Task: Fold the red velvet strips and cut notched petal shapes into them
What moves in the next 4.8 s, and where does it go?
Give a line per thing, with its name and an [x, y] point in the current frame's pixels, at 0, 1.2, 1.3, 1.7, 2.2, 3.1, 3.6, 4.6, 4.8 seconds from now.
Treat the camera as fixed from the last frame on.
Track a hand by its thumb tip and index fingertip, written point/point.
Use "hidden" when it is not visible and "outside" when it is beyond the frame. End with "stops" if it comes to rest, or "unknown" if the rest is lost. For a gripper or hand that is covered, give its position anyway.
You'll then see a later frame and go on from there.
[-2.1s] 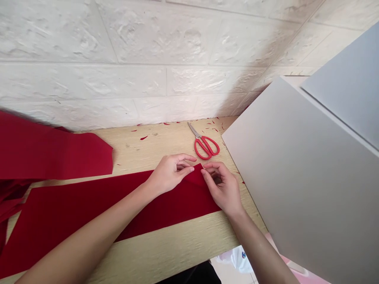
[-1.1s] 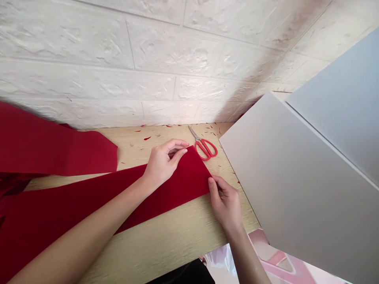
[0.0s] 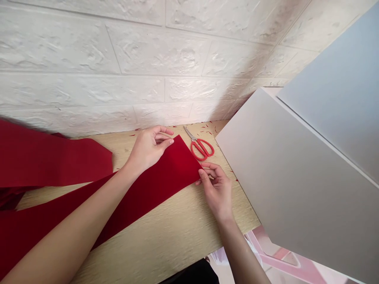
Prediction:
long red velvet strip: [127, 205] [94, 196] [94, 197] [93, 197] [93, 197] [92, 197] [91, 196] [95, 195] [94, 194]
left hand: [173, 140]/[173, 135] [172, 141]/[172, 138] [172, 141]/[172, 138] [170, 140]/[171, 138] [176, 142]/[177, 139] [174, 141]/[173, 149] [173, 138]/[172, 144] stops

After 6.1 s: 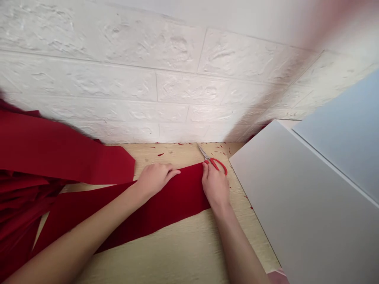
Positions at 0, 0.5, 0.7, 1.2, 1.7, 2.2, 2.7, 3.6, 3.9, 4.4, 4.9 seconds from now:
long red velvet strip: [142, 215] [138, 211] [121, 212] [136, 207] [130, 208] [123, 211] [125, 210] [130, 208] [131, 207] [129, 203] [136, 205]
left hand: [178, 170]/[168, 177] [133, 190]/[114, 198] unknown
right hand: [204, 165]/[203, 172] [206, 166]/[208, 170] [196, 168]/[198, 175] [198, 165]/[201, 171] [197, 165]/[202, 171] [197, 165]/[201, 171] [198, 169]/[198, 170] [200, 163]/[199, 163] [199, 163]/[198, 163] [161, 215]/[159, 198] [200, 208]/[192, 207]

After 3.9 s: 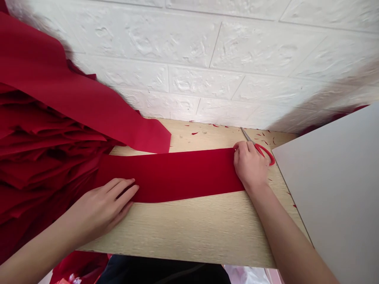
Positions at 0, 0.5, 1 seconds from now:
left hand: [126, 199]/[136, 189] [127, 185]/[128, 191] [101, 191]/[117, 186]
right hand: [239, 149]/[236, 149] [198, 190]/[196, 174] [241, 193]/[228, 190]

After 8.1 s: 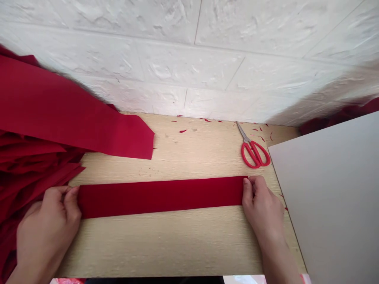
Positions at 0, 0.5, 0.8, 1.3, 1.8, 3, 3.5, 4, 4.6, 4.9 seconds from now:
left hand: [75, 187]/[71, 194] [79, 190]/[71, 199] [80, 185]/[72, 191] [80, 183]/[66, 189] [115, 205]/[121, 184] [108, 185]/[110, 159] [110, 189]/[110, 163] unknown
right hand: [245, 182]/[246, 186] [244, 181]/[247, 186] [245, 182]/[246, 186] [246, 182]/[246, 187] [246, 181]/[245, 188] [246, 182]/[246, 186] [252, 184]/[251, 185] [259, 186]/[251, 175] [258, 189]/[248, 176] [262, 192]/[251, 178]

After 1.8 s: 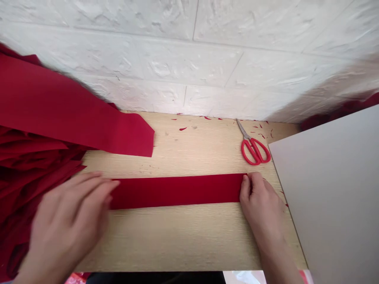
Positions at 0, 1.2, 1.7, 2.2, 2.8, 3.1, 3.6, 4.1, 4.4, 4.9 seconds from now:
long red velvet strip: [163, 192] [162, 191] [163, 192] [159, 191] [157, 191] [156, 195] [150, 198] [162, 188] [170, 182] [172, 184]
left hand: [117, 201]/[122, 180] [110, 182]/[112, 157] [112, 186]/[112, 160] unknown
right hand: [247, 179]/[246, 186] [247, 180]/[247, 183] [252, 181]/[251, 182] [260, 184]/[251, 173] [259, 186]/[249, 173] [263, 189]/[252, 175] [253, 177]/[241, 174] [275, 156]/[259, 155] [269, 154]/[254, 152] [264, 157]/[252, 156]

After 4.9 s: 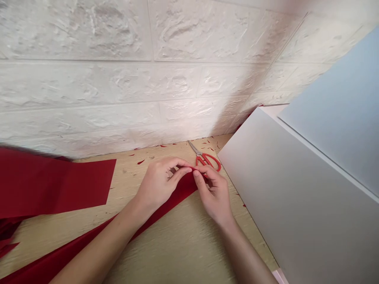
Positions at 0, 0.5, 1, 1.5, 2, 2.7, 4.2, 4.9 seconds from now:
long red velvet strip: [107, 227] [103, 231] [97, 232] [93, 235] [94, 235] [98, 230] [102, 235] [102, 237]
left hand: [189, 167]/[192, 169] [189, 169]/[195, 168] [181, 163]/[182, 161] [180, 169]/[182, 165] [184, 170]/[178, 180] [184, 168]/[187, 174] [182, 174]/[187, 180] [181, 173]/[186, 180]
right hand: [194, 171]/[188, 172] [192, 173]/[185, 175] [190, 176]/[193, 170] [192, 175]/[194, 172] [190, 175]/[190, 170] [190, 174]/[187, 172] [186, 178]/[187, 181] [188, 177]/[186, 179]

